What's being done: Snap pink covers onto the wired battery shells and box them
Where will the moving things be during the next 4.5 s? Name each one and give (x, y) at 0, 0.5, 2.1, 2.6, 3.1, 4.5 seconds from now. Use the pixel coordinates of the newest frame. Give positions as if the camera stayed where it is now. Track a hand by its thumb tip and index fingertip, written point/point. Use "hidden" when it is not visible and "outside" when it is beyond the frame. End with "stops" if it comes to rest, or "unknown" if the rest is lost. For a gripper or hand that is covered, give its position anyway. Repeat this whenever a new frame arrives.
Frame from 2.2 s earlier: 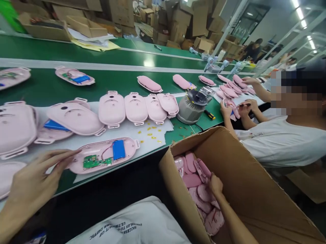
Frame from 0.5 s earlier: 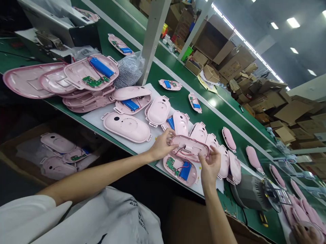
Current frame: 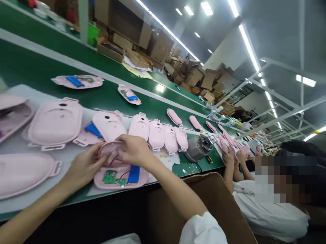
pink oval cover with wires: (113, 153) hidden (109, 158) (109, 157) (109, 156) (125, 149)
right hand: (124, 149)/(121, 143) (202, 144)/(199, 146) (127, 147)/(125, 146) (200, 138)/(196, 139) (198, 143)/(197, 142) (111, 161)/(120, 163)

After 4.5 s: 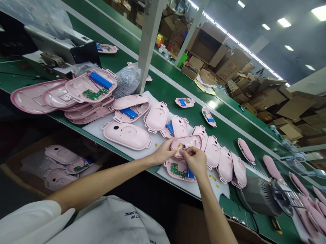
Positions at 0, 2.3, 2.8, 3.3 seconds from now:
pink oval cover with wires: (185, 145) (241, 142) stops
pink oval cover with wires: hidden hidden outside (189, 160)
pink shell with battery and circuit board: (209, 117) (185, 162) (183, 159) (177, 164)
left hand: (178, 152)/(183, 141) (180, 155)/(179, 153) (182, 149)/(179, 148) (176, 149)/(178, 149)

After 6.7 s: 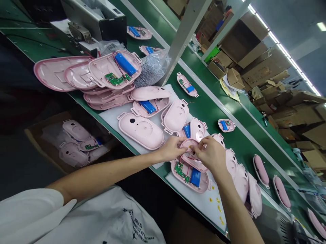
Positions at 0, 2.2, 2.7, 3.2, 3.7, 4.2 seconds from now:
pink oval cover with wires: (194, 155) (200, 149) (201, 149) (202, 149) (205, 151) (200, 149)
left hand: (190, 149)/(193, 146) (190, 138)/(191, 137) unknown
right hand: (194, 146)/(201, 151) (291, 205)/(285, 201) (288, 209)/(286, 207) (293, 221)/(293, 221) (192, 158)/(187, 158) (189, 153)/(186, 153)

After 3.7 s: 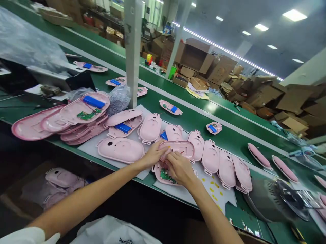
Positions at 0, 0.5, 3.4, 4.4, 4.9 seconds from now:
pink oval cover with wires: (177, 150) (174, 150) (234, 135) stops
pink oval cover with wires: hidden hidden outside (176, 154) hidden
pink shell with battery and circuit board: (214, 128) (214, 128) (174, 177) (174, 172) (174, 172)
left hand: (170, 148)/(171, 143) (165, 145)/(170, 148) (171, 167)/(168, 169) (172, 151)/(170, 147) unknown
right hand: (168, 160)/(166, 162) (167, 157)/(166, 159) outside (191, 152)/(192, 150) (320, 207)/(311, 210)

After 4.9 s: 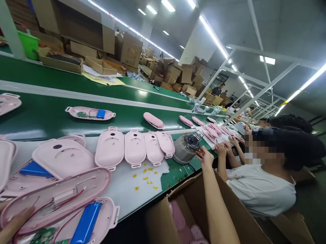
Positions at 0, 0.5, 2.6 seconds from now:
right hand: (204, 146)/(202, 150) (206, 148)/(206, 154) (189, 156)/(190, 157)

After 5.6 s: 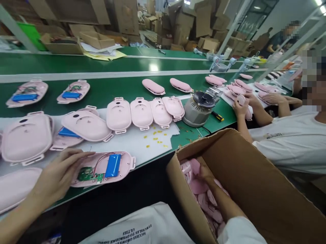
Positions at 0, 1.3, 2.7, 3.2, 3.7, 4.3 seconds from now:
pink oval cover with wires: (196, 168) (69, 163) hidden (81, 160) (83, 164) (75, 173)
pink shell with battery and circuit board: (99, 169) (95, 183) stops
left hand: (83, 159)/(95, 154) (47, 178)/(42, 171) unknown
right hand: (198, 158)/(199, 159) (81, 160)/(92, 139) (202, 110)/(202, 112) (201, 118)/(202, 119) (122, 139)/(129, 141) (68, 165)/(82, 161)

